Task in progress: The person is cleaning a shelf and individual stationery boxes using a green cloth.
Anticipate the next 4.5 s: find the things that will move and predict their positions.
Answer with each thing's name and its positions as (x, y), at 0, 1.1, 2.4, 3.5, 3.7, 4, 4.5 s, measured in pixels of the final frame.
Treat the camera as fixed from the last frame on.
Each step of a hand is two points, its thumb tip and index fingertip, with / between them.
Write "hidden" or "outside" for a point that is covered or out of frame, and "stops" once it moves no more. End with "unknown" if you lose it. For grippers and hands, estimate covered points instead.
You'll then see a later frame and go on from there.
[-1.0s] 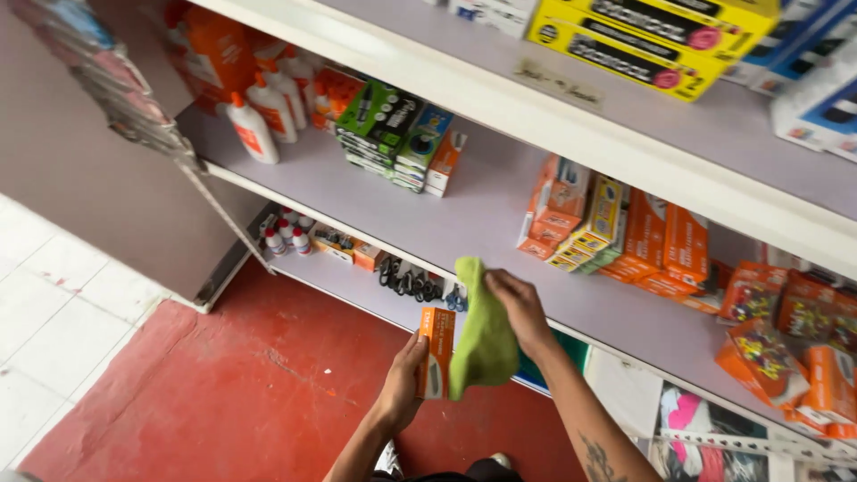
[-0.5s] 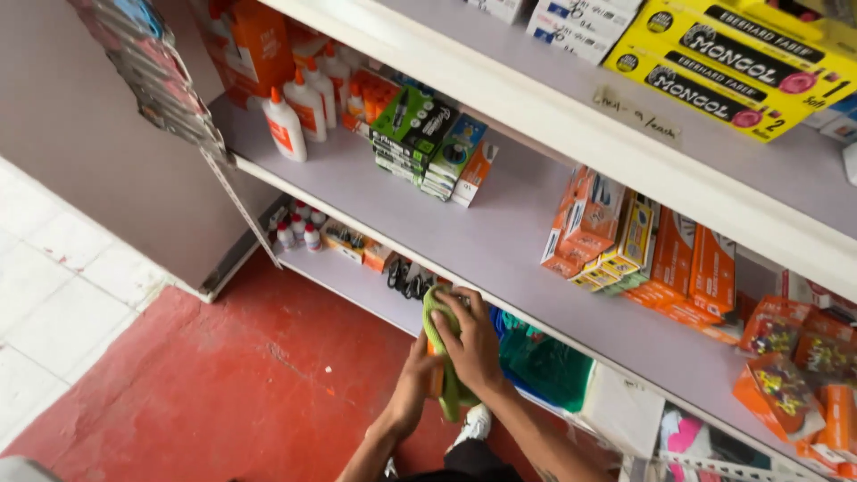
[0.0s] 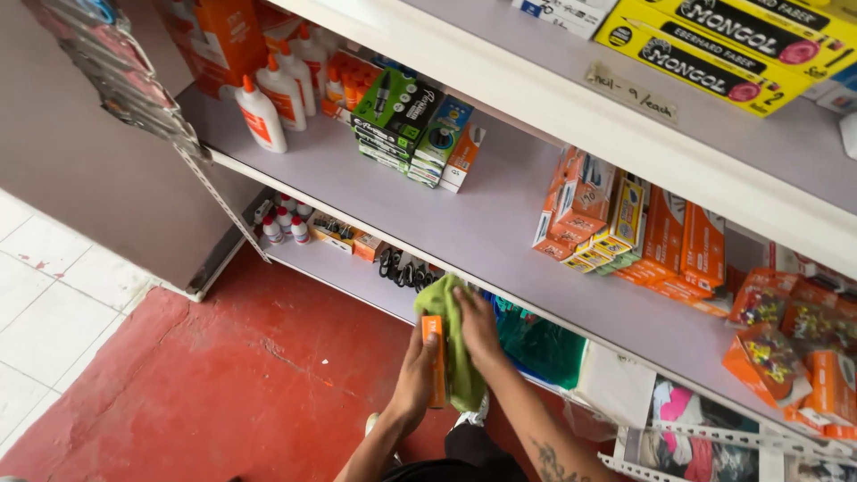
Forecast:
green cloth: (457, 341) (435, 344) (457, 341) (413, 381) (421, 405) (431, 390) (447, 394)
small orange and white stapler box: (434, 359) (399, 315) (428, 364) (395, 337) (414, 331) (413, 328) (403, 356)
left hand: (427, 328)/(421, 306) (378, 301)/(398, 301) (423, 341)/(417, 323) (382, 307)/(416, 297) (397, 314)/(429, 293) (393, 315)/(435, 307) (376, 329)/(420, 325)
right hand: (459, 288)/(450, 289) (412, 364)/(427, 314) (459, 273)/(439, 295) (407, 390)/(421, 333) (422, 349)/(437, 303) (433, 320)/(439, 293) (442, 329)/(435, 310)

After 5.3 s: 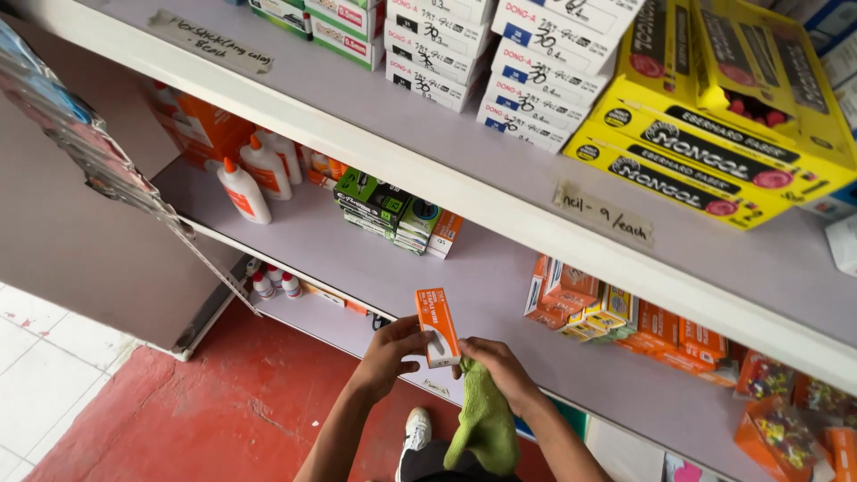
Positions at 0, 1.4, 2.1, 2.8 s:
green cloth: (483, 422) (465, 288) (464, 419) (538, 463)
small orange and white stapler box: (437, 327) (445, 226) (452, 226) (452, 226)
left hand: (430, 335)/(439, 322) (373, 359)/(378, 355) (407, 430)/(414, 405) outside/(523, 472)
right hand: (459, 342)/(454, 363) (451, 225)/(457, 229) (480, 378)/(470, 341) outside

